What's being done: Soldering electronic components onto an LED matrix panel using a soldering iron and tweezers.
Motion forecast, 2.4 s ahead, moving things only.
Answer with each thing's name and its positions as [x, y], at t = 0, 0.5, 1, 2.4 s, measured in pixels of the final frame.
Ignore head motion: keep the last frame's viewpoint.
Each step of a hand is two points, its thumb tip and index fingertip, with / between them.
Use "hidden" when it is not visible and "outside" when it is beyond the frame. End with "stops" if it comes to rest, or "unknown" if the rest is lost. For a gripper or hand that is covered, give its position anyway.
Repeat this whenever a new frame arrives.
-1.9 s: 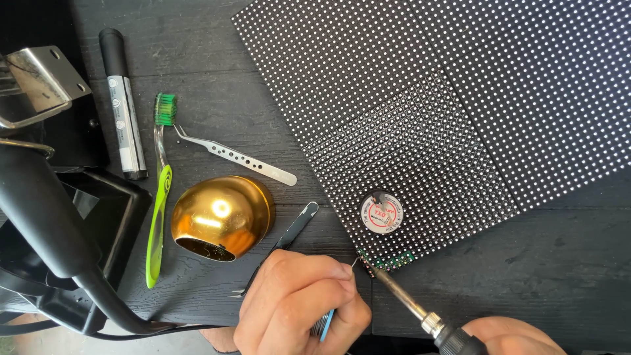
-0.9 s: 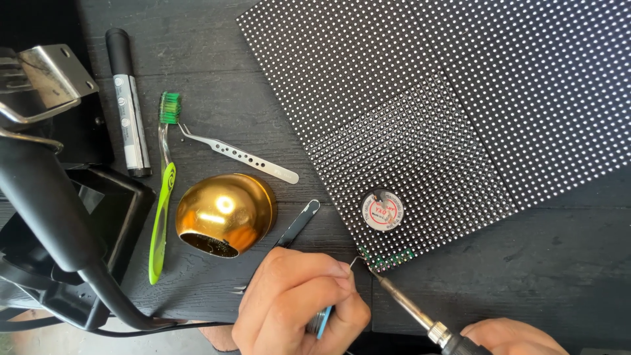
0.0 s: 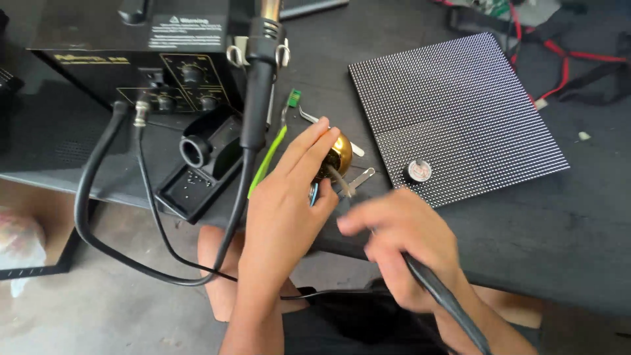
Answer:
soldering iron: [380, 227] [334, 225] [419, 256] [534, 210]
blue solder wire spool: [314, 193] [307, 197] [300, 200] [346, 172]
left hand: [318, 185]/[334, 130] [316, 201]/[318, 142] [306, 197]/[313, 140] [373, 190]/[379, 170]
right hand: [384, 240]/[378, 261] [304, 213]/[301, 226] [439, 297]/[413, 277] [626, 279]/[576, 241]

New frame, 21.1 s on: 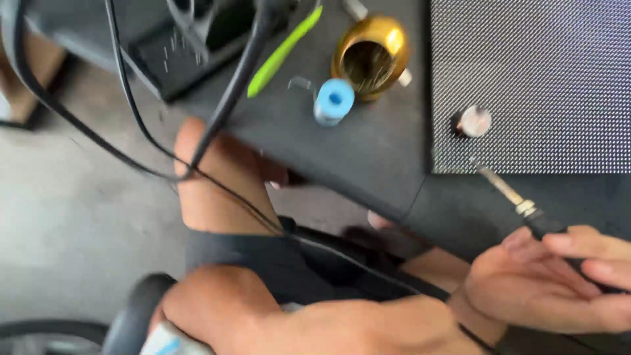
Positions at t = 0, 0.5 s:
soldering iron: [544, 225] [503, 205]
right hand: [580, 281]/[620, 280] [585, 282]/[551, 244]

